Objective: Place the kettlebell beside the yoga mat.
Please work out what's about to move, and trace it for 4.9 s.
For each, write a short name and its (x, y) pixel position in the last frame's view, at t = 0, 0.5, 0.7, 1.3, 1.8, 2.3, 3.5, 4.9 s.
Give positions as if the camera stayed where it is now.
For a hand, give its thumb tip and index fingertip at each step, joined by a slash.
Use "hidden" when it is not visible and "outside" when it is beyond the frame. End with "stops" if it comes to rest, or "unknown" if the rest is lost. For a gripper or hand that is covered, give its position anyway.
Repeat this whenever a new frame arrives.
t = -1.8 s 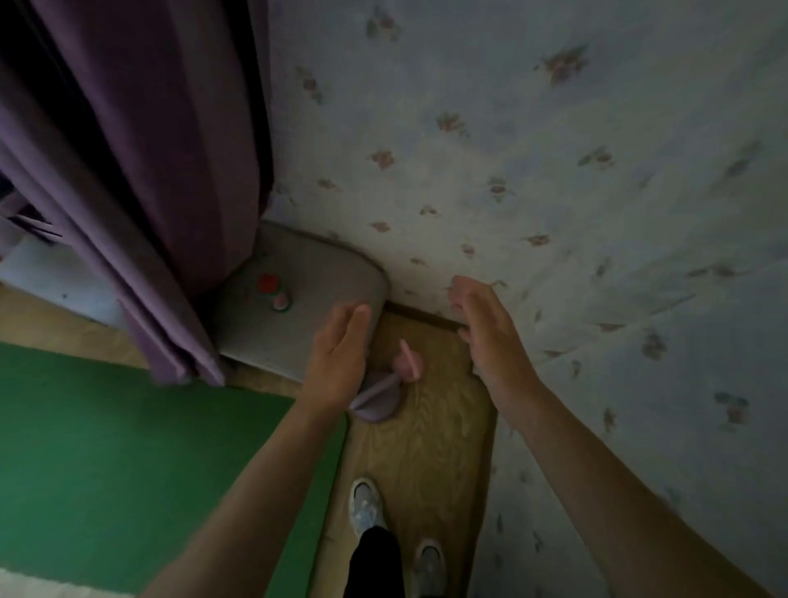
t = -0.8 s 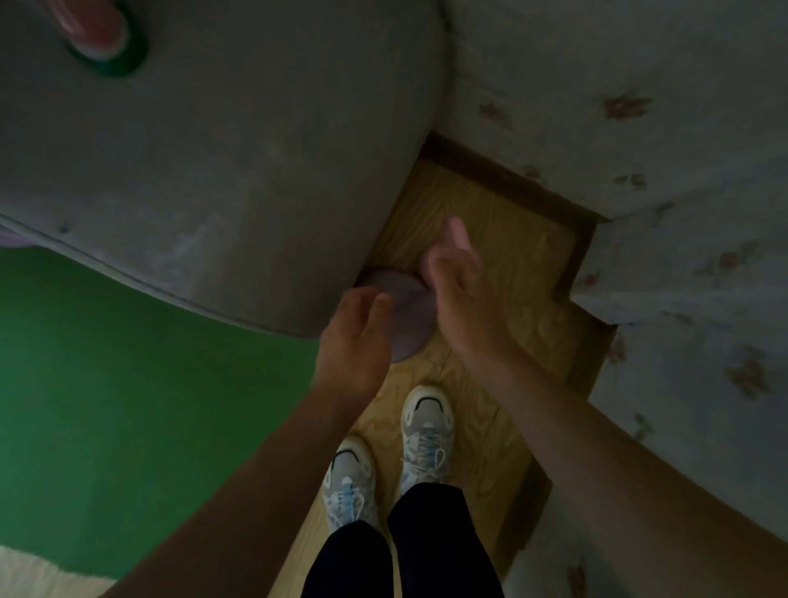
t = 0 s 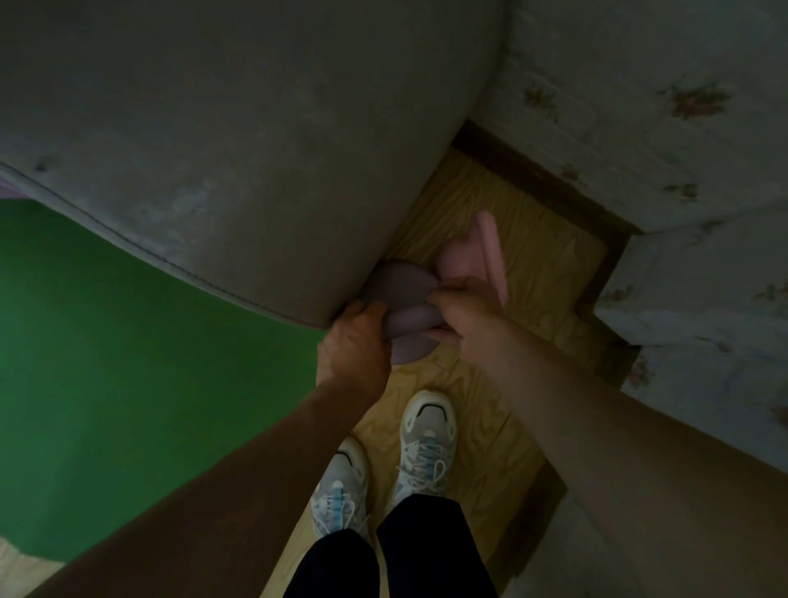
purple kettlebell: (405, 312) (420, 322) (445, 313) hidden hidden hidden hidden outside
left hand: (385, 341)/(386, 314) (396, 348)/(400, 314) (414, 329)/(419, 282) unknown
right hand: (423, 295)/(430, 285) (444, 286)/(454, 274) (490, 223)/(505, 219) unknown

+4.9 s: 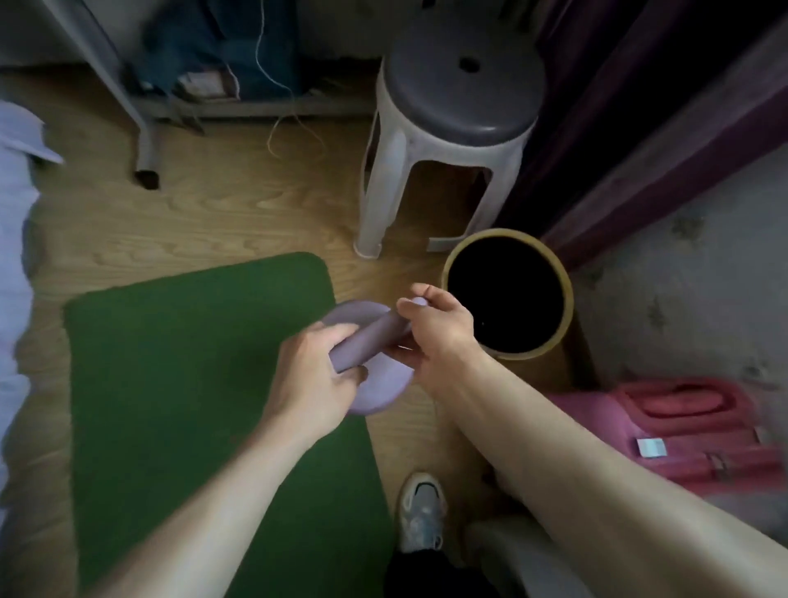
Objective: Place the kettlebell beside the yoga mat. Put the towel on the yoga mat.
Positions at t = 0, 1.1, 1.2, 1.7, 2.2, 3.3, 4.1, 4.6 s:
purple kettlebell: (369, 355) (391, 347) (389, 347) (376, 365) (376, 365) (376, 365) hidden hidden
left hand: (358, 374)/(368, 346) (378, 345)/(384, 325) (376, 338)/(373, 316) unknown
right hand: (397, 307)/(403, 292) (411, 321)/(413, 320) (412, 322)/(411, 323) outside unknown

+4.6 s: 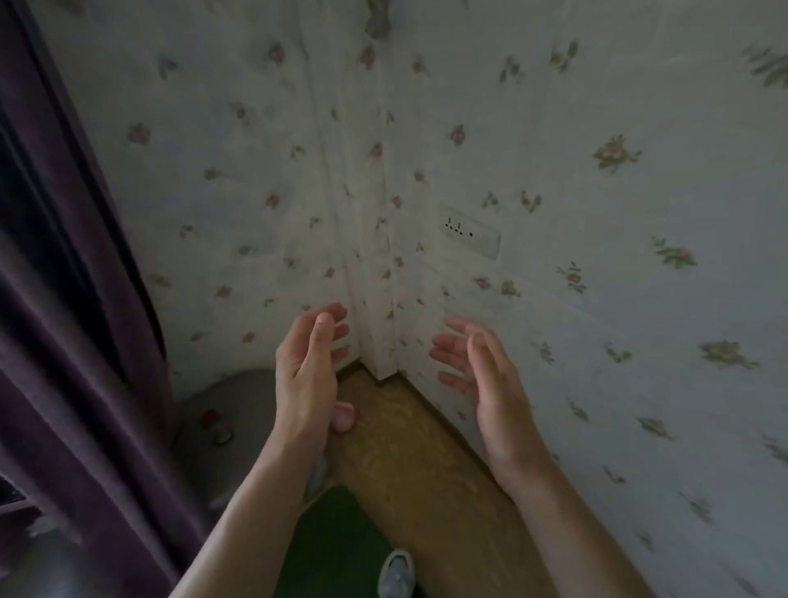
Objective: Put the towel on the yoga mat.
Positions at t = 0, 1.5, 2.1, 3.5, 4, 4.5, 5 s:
pink kettlebell: (342, 417) (342, 417) (342, 417) (287, 327) (233, 283) (127, 460) outside
left hand: (322, 317)/(343, 308) (317, 357)/(321, 359) (321, 388)/(320, 384) (273, 316)/(266, 314) (204, 257)/(184, 256) (55, 464)/(8, 474) outside
right hand: (471, 337)/(441, 318) (342, 337)/(339, 339) (338, 391)/(342, 383) (284, 307)/(278, 306) (221, 242)/(206, 241) (95, 409)/(40, 406) outside

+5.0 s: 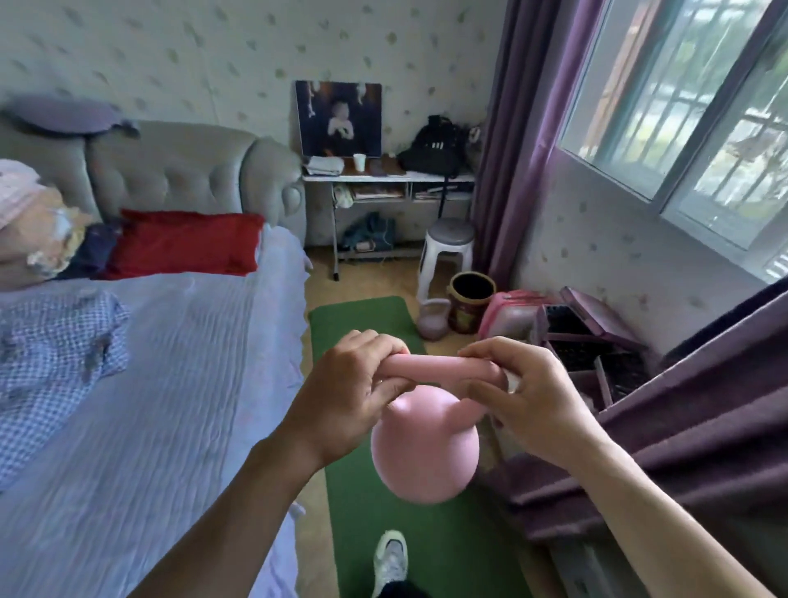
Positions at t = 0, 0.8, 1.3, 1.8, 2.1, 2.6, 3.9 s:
pink kettlebell: (426, 434) (384, 217) (412, 204) (443, 266) (445, 305) (447, 333) (437, 334)
left hand: (411, 379)/(408, 366) (379, 204)/(380, 194) (414, 200)/(417, 193) (436, 269)/(440, 263) (440, 306)/(443, 302) (443, 332)/(445, 328) (416, 264)/(413, 261)
right hand: (457, 388)/(457, 360) (402, 209)/(405, 194) (426, 206)/(429, 197) (450, 269)/(450, 266) (451, 308)/(450, 305) (454, 335)/(453, 332) (435, 263)/(436, 265)

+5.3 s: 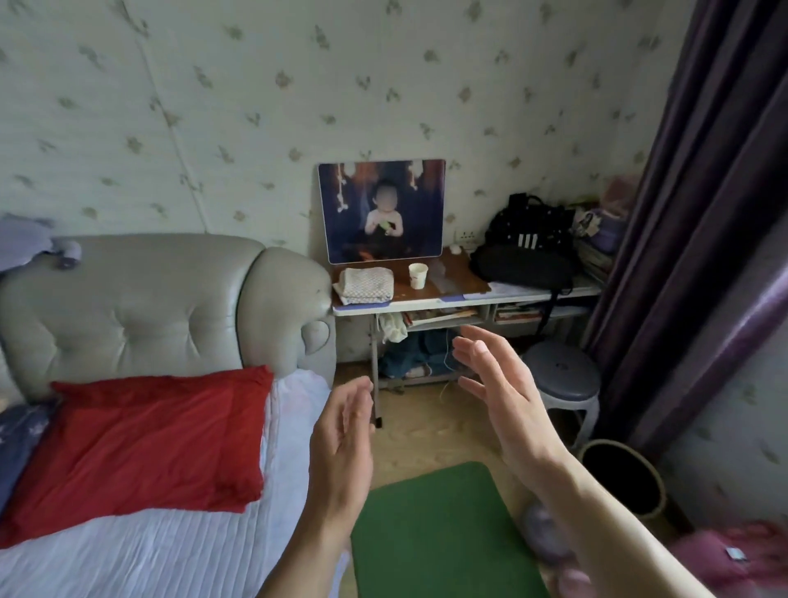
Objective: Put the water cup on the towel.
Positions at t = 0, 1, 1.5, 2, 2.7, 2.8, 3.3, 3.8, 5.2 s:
folded checkered towel: (364, 285) (364, 285) (364, 285) (367, 285) (372, 373) (373, 390) (371, 435) (376, 464) (376, 464)
left hand: (365, 386)/(375, 378) (334, 250)/(339, 253) (359, 285)/(353, 281) (359, 290)/(354, 281) (360, 380)/(356, 370) (361, 396)/(357, 385) (362, 437)/(359, 428) (365, 458)/(360, 455) (407, 279)/(397, 268)
right hand: (473, 341)/(457, 323) (384, 233)/(381, 239) (372, 290)/(381, 281) (374, 292)/(381, 284) (382, 383)/(382, 369) (383, 398)/(382, 384) (380, 439)/(380, 427) (389, 451)/(392, 441) (413, 283)/(433, 273)

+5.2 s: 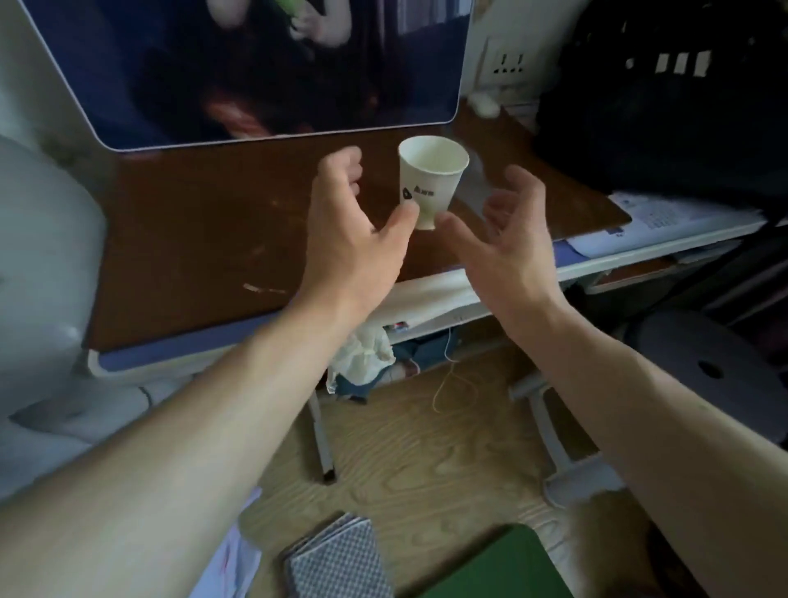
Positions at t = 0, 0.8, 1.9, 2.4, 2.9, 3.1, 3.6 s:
white paper cup: (431, 180) (436, 180) (473, 402) (441, 516) (417, 527) (411, 539) (408, 550)
left hand: (409, 201)/(362, 153) (445, 204)/(416, 165) (485, 453)/(444, 384) (446, 553)/(424, 505) (421, 554)/(405, 521) (416, 565)/(401, 533) (413, 572)/(394, 536)
right hand: (434, 218)/(501, 172) (430, 217)/(453, 181) (454, 441)/(493, 394) (428, 546)/(456, 505) (410, 550)/(428, 519) (410, 566)/(422, 530) (404, 573)/(416, 540)

